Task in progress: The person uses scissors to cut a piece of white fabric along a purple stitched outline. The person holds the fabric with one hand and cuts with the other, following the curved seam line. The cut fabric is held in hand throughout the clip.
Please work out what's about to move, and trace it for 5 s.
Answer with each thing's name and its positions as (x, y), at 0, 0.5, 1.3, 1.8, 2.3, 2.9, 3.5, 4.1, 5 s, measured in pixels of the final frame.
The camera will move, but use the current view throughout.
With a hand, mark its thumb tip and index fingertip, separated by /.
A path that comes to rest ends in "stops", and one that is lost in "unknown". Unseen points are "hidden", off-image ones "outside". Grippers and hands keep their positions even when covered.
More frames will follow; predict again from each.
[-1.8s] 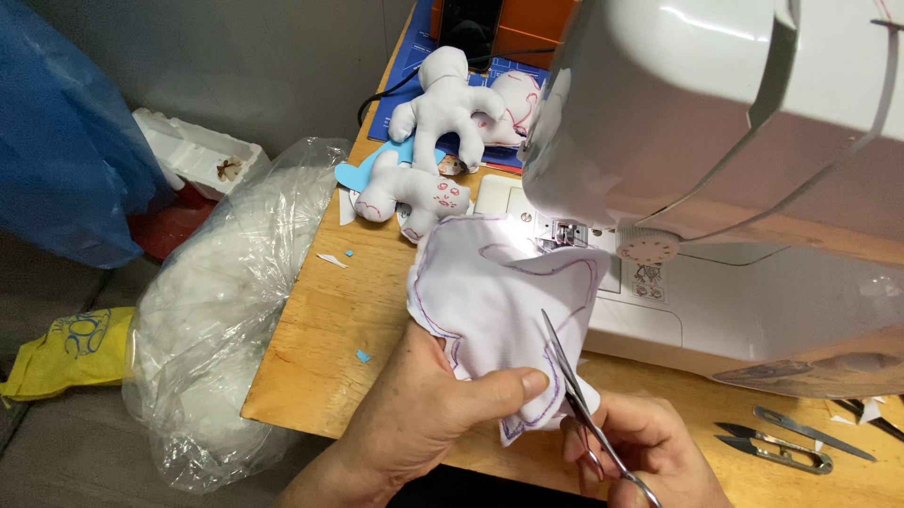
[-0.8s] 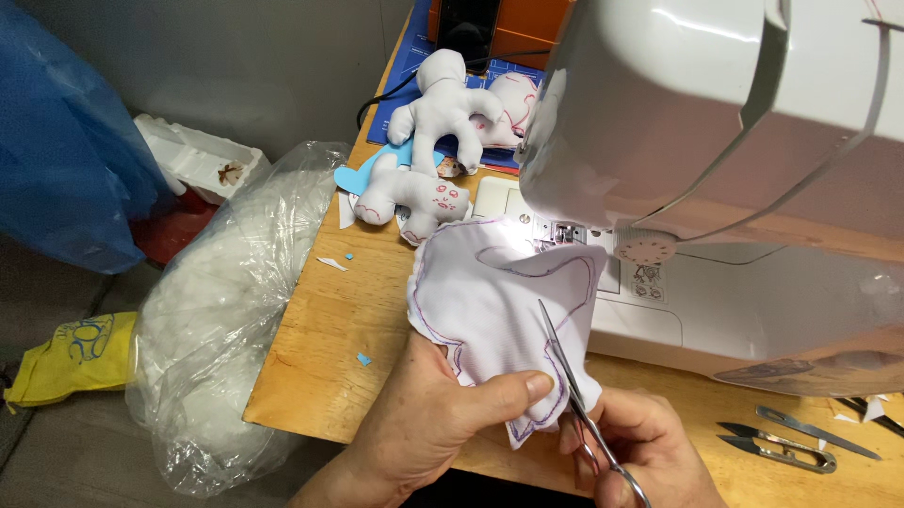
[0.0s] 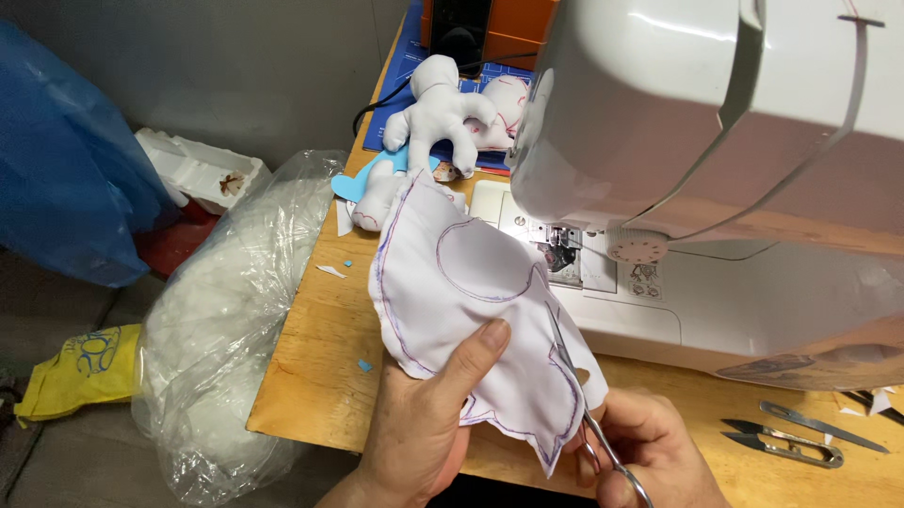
white fabric piece with purple stitched outline: (473, 303) (480, 312) (477, 345) (485, 376) (491, 370) (490, 367) (500, 370) (510, 370) (513, 374)
silver metal scissors: (585, 413) (617, 441) (581, 407) (577, 416) (580, 416) (576, 415) (579, 416) (583, 410) (582, 406)
left hand: (503, 333)/(471, 263) (505, 367)/(468, 300) (441, 358)/(425, 305) (509, 366)/(494, 335) (506, 364)/(469, 312) (509, 360)/(478, 335) (517, 379)/(480, 325) (528, 387)/(494, 332) (544, 381)/(523, 348)
right hand: (622, 490)/(573, 461) (624, 482)/(566, 432) (606, 490)/(582, 466) (580, 495)/(590, 482) (585, 490)/(589, 478) (582, 472)/(581, 479) (579, 481)/(573, 476) (610, 495)/(583, 471) (603, 497)/(568, 464)

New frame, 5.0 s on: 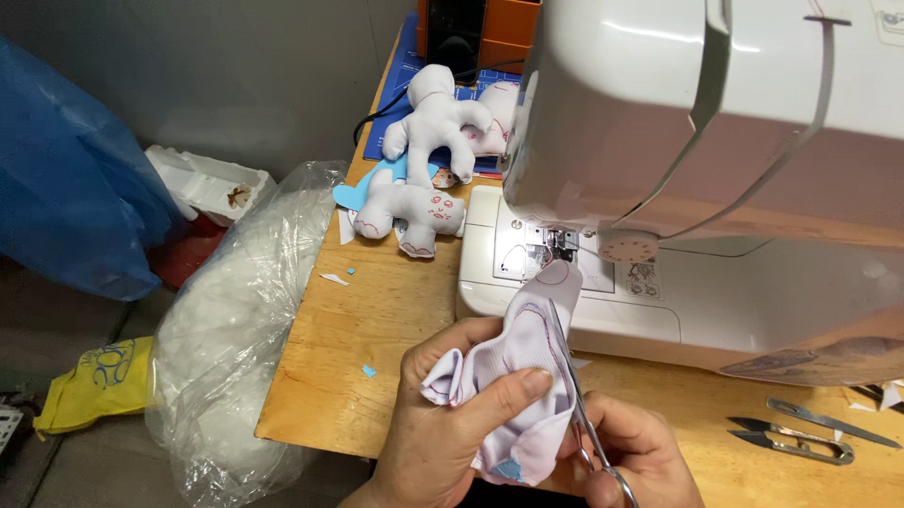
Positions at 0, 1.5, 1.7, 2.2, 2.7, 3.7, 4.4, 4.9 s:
silver metal scissors: (581, 405) (586, 393) (585, 392) (586, 382) (581, 392) (585, 395) (590, 398) (596, 397)
left hand: (541, 381)/(520, 348) (522, 341)/(535, 336) (517, 336)/(530, 320) (524, 344)/(535, 325) (509, 333)/(514, 327) (524, 348)/(530, 345) (526, 343)/(524, 352) (534, 354)/(547, 353)
right hand: (601, 494)/(570, 463) (607, 483)/(594, 459) (602, 482)/(595, 458) (614, 474)/(603, 449) (606, 478)/(583, 459) (614, 488)/(593, 453) (594, 488)/(601, 449) (631, 491)/(606, 439)

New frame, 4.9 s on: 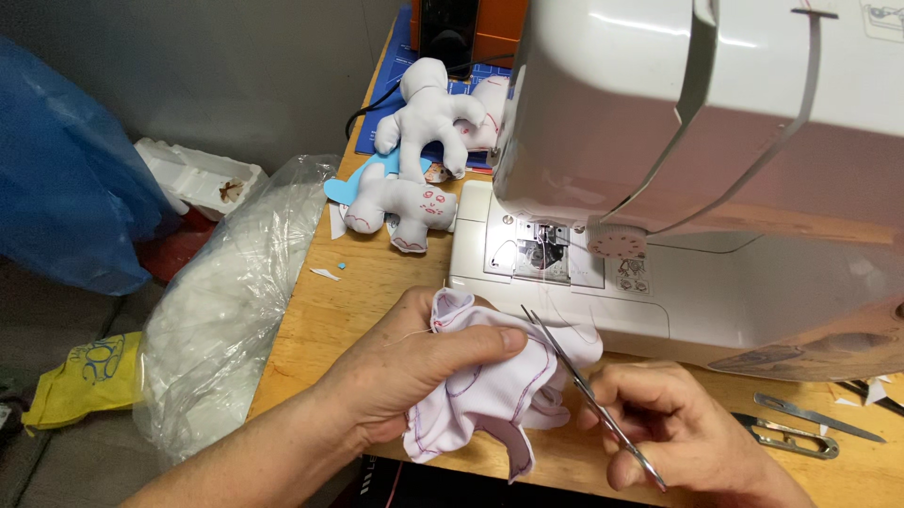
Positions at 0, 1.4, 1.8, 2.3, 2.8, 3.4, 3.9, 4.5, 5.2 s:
white fabric piece with purple stitched outline: (492, 381) (478, 381) (469, 385) (467, 387) (464, 390) (489, 334) (464, 295) (479, 291) (445, 309)
silver metal scissors: (585, 391) (584, 397) (584, 397) (587, 406) (584, 405) (582, 397) (557, 383) (561, 386) (567, 379)
left hand: (522, 348)/(535, 347) (516, 360)/(526, 366) (508, 373)/(520, 373) (505, 381)/(509, 363) (506, 386)/(502, 374) (400, 299)/(402, 275) (448, 387)/(479, 416) (476, 381)/(483, 362) (377, 367)/(305, 307)
right hand: (617, 484)/(594, 433) (612, 487)/(630, 439) (621, 491)/(629, 445) (624, 499)/(626, 453) (620, 493)/(650, 441) (614, 482)/(607, 458) (608, 485)/(568, 460) (598, 489)/(564, 460) (571, 474)/(557, 446)

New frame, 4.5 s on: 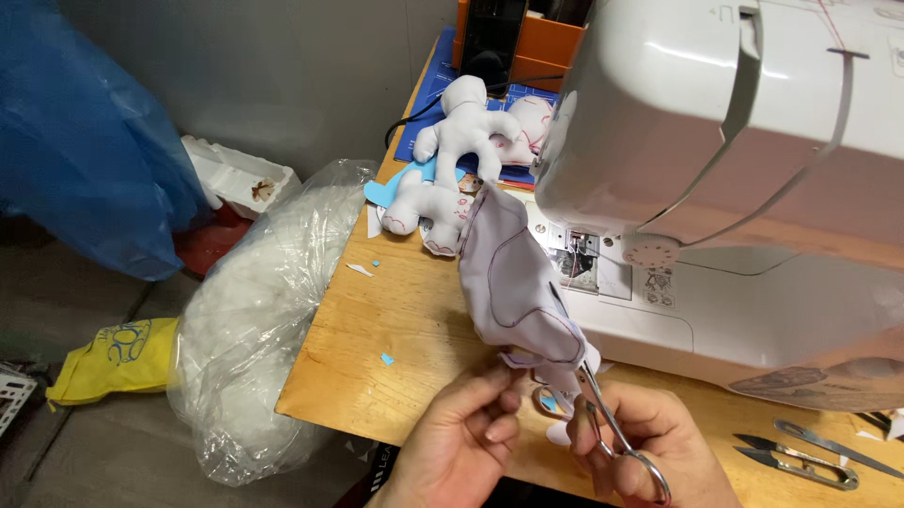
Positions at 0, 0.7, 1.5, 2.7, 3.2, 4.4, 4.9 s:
white fabric piece with purple stitched outline: (516, 289) (483, 303) (489, 292) (504, 294) (518, 301) (531, 307) (526, 302)
silver metal scissors: (590, 384) (591, 383) (570, 394) (582, 398) (587, 394) stops
left hand: (504, 377)/(510, 360) (420, 350)/(354, 291) (535, 340)/(512, 292) (527, 348)/(518, 296) (536, 359)/(530, 314) (545, 372)/(542, 322) (533, 334)/(533, 299)
right hand: (625, 478)/(588, 456) (591, 475)/(579, 447) (563, 478)/(557, 451) (593, 455)/(605, 459) (618, 470)/(607, 457) (619, 468)/(613, 459) (606, 469)/(612, 461)

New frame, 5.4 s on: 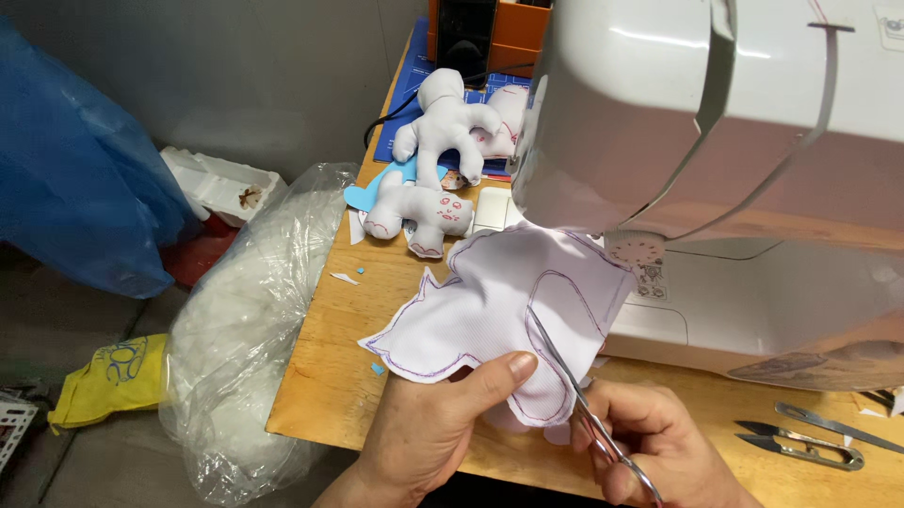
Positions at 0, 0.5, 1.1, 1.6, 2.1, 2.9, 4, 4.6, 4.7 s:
silver metal scissors: (583, 399) (578, 403) (576, 410) (580, 416) (588, 427) (565, 402) stops
left hand: (528, 363)/(516, 309) (525, 366)/(518, 320) (528, 364)/(518, 319) (534, 366)/(528, 325) (545, 380)/(545, 342) (488, 344)/(483, 325) (509, 364)/(500, 338) (493, 344)/(501, 315) (488, 342)/(499, 313)
right hand: (596, 491)/(595, 459) (634, 485)/(590, 468) (590, 481)/(583, 461) (582, 480)/(572, 459) (601, 479)/(550, 411) (577, 496)/(584, 462) (600, 497)/(580, 474) (600, 486)/(581, 467) (595, 498)/(584, 471)

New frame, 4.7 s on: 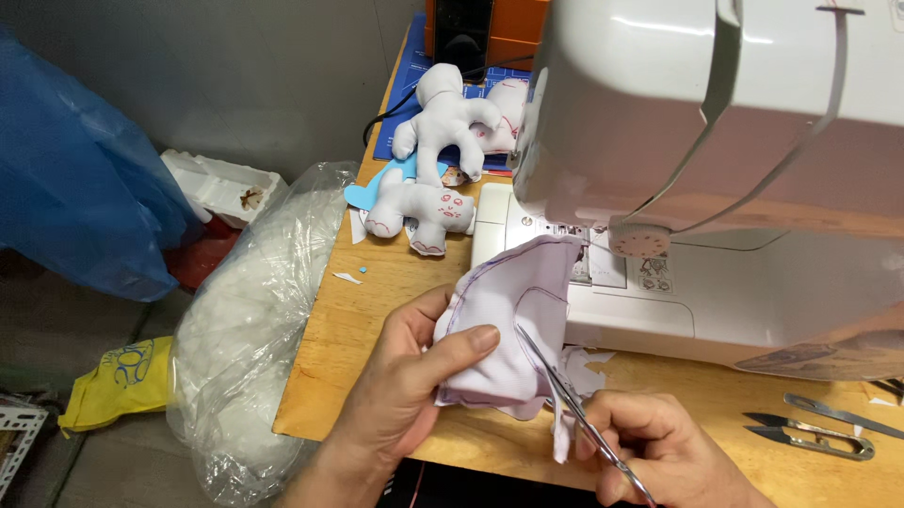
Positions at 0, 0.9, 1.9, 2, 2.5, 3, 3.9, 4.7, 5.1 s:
white fabric piece with purple stitched outline: (508, 327) (519, 342) (520, 352) (520, 352) (519, 349) (522, 347) (521, 354) (536, 357) (531, 357)
left hand: (495, 341)/(505, 311) (503, 353)/(502, 321) (517, 348)/(517, 317) (516, 345)/(513, 311) (509, 342)/(512, 310) (506, 327)/(521, 322) (516, 345)/(519, 329) (530, 344)/(535, 331) (521, 345)/(533, 336)
right hand: (606, 495)/(593, 468) (596, 488)/(586, 464) (597, 479)/(576, 464) (597, 483)/(575, 461) (574, 474)/(576, 468) (588, 496)/(581, 472) (574, 490)/(572, 469) (580, 495)/(571, 464) (569, 483)/(572, 464)

